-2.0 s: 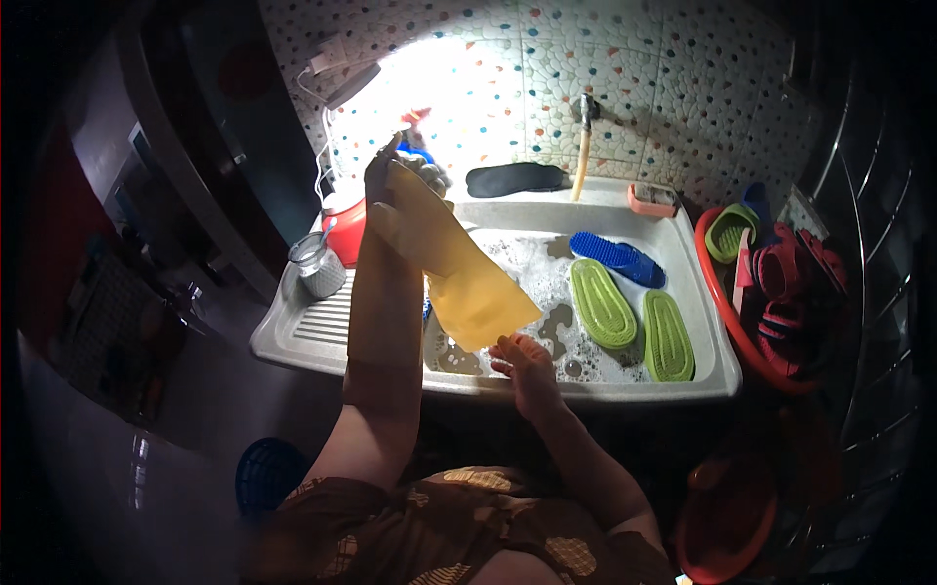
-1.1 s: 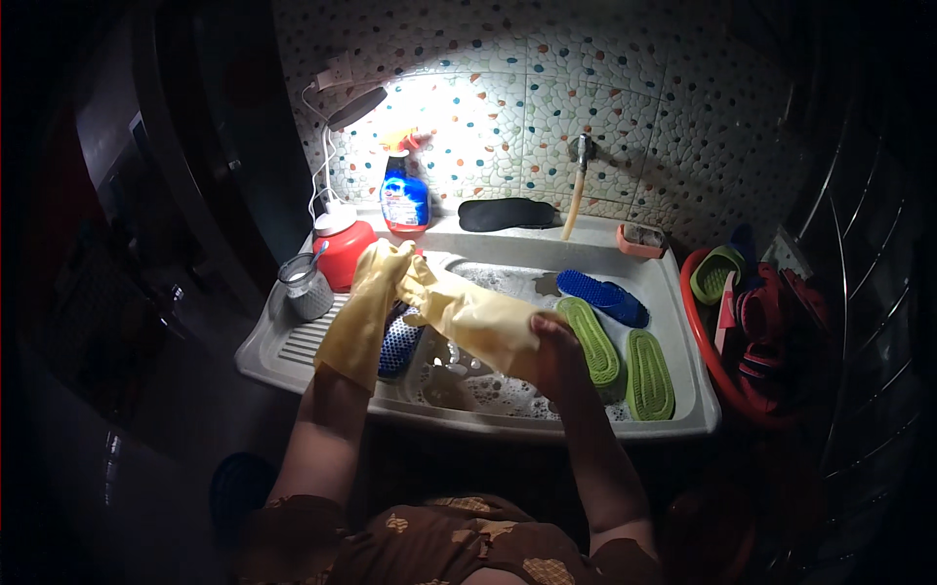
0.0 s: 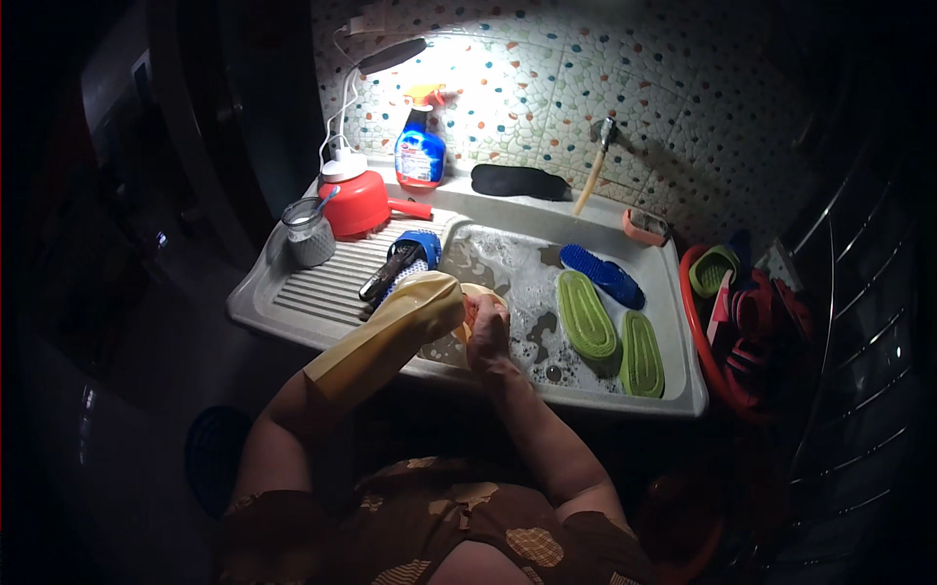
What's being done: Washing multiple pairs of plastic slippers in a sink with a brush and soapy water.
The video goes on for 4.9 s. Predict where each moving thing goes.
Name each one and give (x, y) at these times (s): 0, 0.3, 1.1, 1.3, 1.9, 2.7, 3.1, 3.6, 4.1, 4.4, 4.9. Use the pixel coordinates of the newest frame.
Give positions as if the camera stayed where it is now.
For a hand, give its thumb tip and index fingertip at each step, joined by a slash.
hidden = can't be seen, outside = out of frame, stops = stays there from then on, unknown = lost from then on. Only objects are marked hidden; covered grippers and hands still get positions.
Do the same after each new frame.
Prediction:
left hand: (451, 306)/(438, 312) (462, 329)/(451, 330) (503, 348)/(483, 352) (503, 351)/(488, 357) (508, 349)/(500, 353) (521, 351)/(511, 353) (507, 352)/(504, 355) (515, 361)/(513, 362) (483, 344)/(472, 342) (501, 348)/(498, 346) (535, 376)/(532, 373)
right hand: (471, 295)/(461, 298) (456, 332)/(451, 320) (499, 322)/(498, 306) (499, 320)/(505, 308) (503, 290)/(507, 289) (542, 277)/(542, 270) (512, 278)/(495, 278) (504, 299)/(505, 292) (507, 284)/(509, 278) (508, 273)/(520, 260) (522, 264)/(526, 246)

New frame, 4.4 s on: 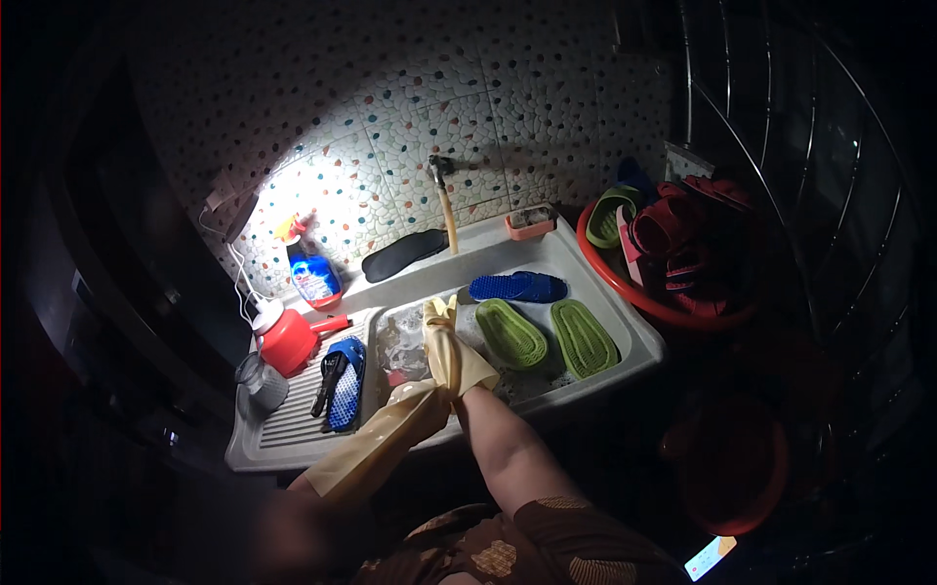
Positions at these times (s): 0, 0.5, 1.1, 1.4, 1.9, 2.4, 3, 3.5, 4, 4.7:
blue plastic slipper with black sole: (344, 385) (344, 385) (344, 385) (344, 385) (344, 385) (343, 370) (397, 332) (451, 352) (450, 369) (440, 309)
black scrubbing brush: (328, 385) (328, 385) (328, 385) (328, 385) (328, 385) (331, 369) (386, 335) (441, 354) (442, 341) (442, 322)
left hand: (439, 402)/(438, 401) (464, 413)/(465, 411) (478, 420)/(475, 422) (440, 401)/(442, 405) (332, 395)/(318, 399) (355, 397)/(326, 376) (418, 363)/(380, 336) (462, 371)/(448, 365) (453, 367)/(440, 366) (438, 334)/(422, 334)
right hand: (434, 333)/(438, 315) (435, 320)/(430, 303) (446, 276)/(427, 282) (453, 290)/(438, 308) (464, 306)/(452, 320) (446, 309)/(440, 324) (411, 327)/(422, 329) (458, 360)/(484, 334) (459, 364)/(481, 346) (436, 322)/(455, 327)

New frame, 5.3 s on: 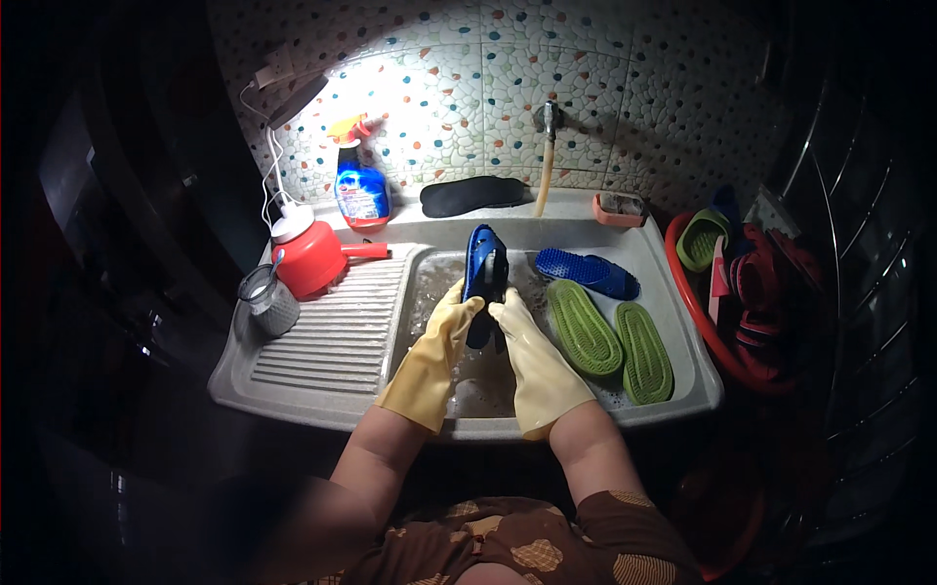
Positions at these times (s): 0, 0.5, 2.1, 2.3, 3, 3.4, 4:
blue plastic slipper with black sole: (480, 281) (476, 266) (420, 307) (472, 295) (463, 309) (487, 309) (493, 292)
black scrubbing brush: (498, 285) (536, 303) (446, 282) (530, 298) (495, 274) (535, 252) (550, 258)
left hand: (485, 299)/(481, 277) (460, 299)/(449, 274) (438, 285)/(441, 301) (457, 283)/(447, 307) (457, 296)/(451, 316) (466, 297)/(471, 310) (466, 274)/(473, 290)
right hand: (487, 303)/(491, 286) (521, 325)/(526, 289) (479, 291)/(480, 288) (528, 303)/(533, 286) (497, 284)/(498, 278) (523, 264)/(520, 285) (532, 270)/(532, 286)

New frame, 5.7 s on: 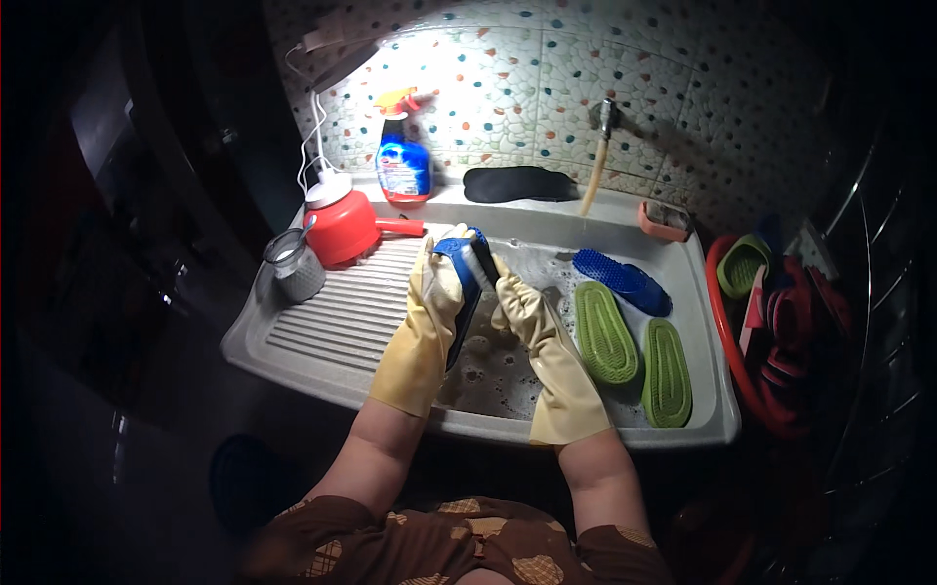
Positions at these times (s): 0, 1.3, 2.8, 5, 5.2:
blue plastic slipper with black sole: (460, 290) (508, 262) (546, 270) (534, 268) (564, 281)
black scrubbing brush: (482, 272) (593, 258) (615, 261) (562, 269) (605, 267)
left hand: (433, 246)/(454, 237) (429, 238)/(409, 237) (526, 302)/(513, 256) (507, 254)/(531, 261) (550, 275)/(563, 277)
right hand: (517, 284)/(515, 271) (569, 264)/(565, 268) (610, 256)/(590, 276) (560, 274)/(577, 262) (602, 288)/(598, 261)

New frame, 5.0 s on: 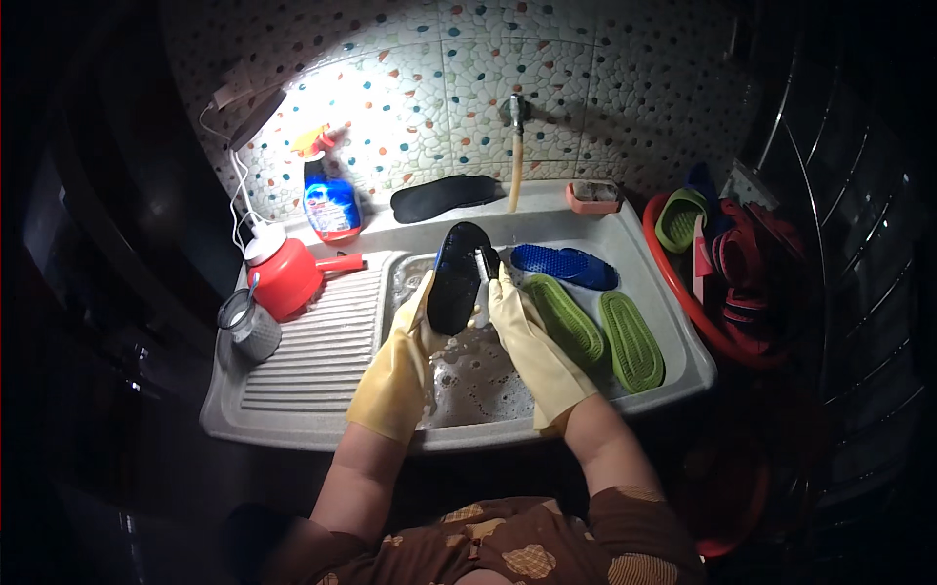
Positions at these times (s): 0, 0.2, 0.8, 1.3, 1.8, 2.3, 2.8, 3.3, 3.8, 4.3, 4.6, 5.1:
blue plastic slipper with black sole: (458, 278) (490, 283) (429, 301) (427, 311) (426, 317) (459, 318) (459, 338) (480, 290) (483, 287) (476, 294) stops
black scrubbing brush: (486, 271) (527, 257) (451, 273) (459, 270) (425, 277) (502, 285) (492, 323) (511, 257) (548, 242) (544, 239) (543, 247) (550, 237)
left hand: (430, 272)/(455, 272) (474, 281)/(488, 279) (429, 290)/(433, 280) (404, 278)/(424, 277) (405, 288)/(425, 285) (474, 342)/(465, 324) (476, 365)/(471, 332) (485, 345)/(478, 306) (430, 290)/(403, 269) (437, 313)/(440, 313) stops
right hand: (486, 276)/(499, 261) (531, 277)/(519, 253) (432, 296)/(451, 266) (438, 295)/(440, 289) (442, 286)/(441, 282) (503, 308)/(498, 302) (481, 328)/(488, 318) (506, 263)/(503, 272) (532, 257)/(533, 264) (531, 249)/(527, 258) (517, 260)/(526, 269) (525, 254)/(535, 252)

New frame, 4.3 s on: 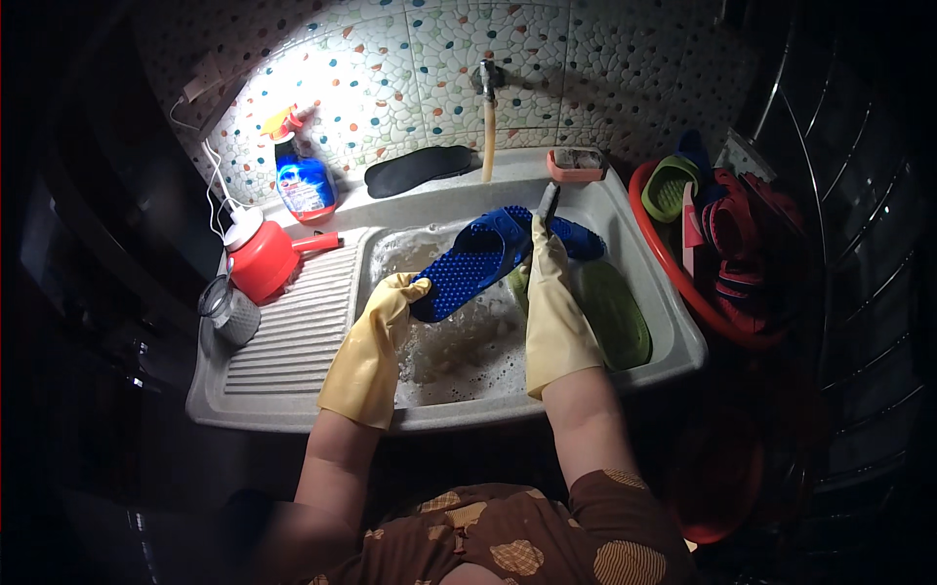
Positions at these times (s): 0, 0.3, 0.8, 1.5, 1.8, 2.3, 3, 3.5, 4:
black scrubbing brush: (546, 209) (544, 218) (552, 208) (548, 202) (541, 212) (537, 218) (522, 220) (526, 214) (550, 219)
left hand: (429, 283)/(433, 283) (430, 281)/(435, 281) (429, 283)/(433, 288) (433, 283)/(451, 295) (440, 299)/(461, 294) (467, 318)/(444, 267) (417, 273)/(426, 288) (425, 261)/(425, 282) (472, 297)/(433, 255)
right hand: (531, 220)/(528, 229) (516, 231)/(526, 240) (525, 225)/(537, 222) (525, 223)/(533, 210) (526, 221)/(528, 232) (507, 224)/(516, 239) (501, 234)/(510, 248) (508, 222)/(503, 246) (530, 225)/(531, 248)

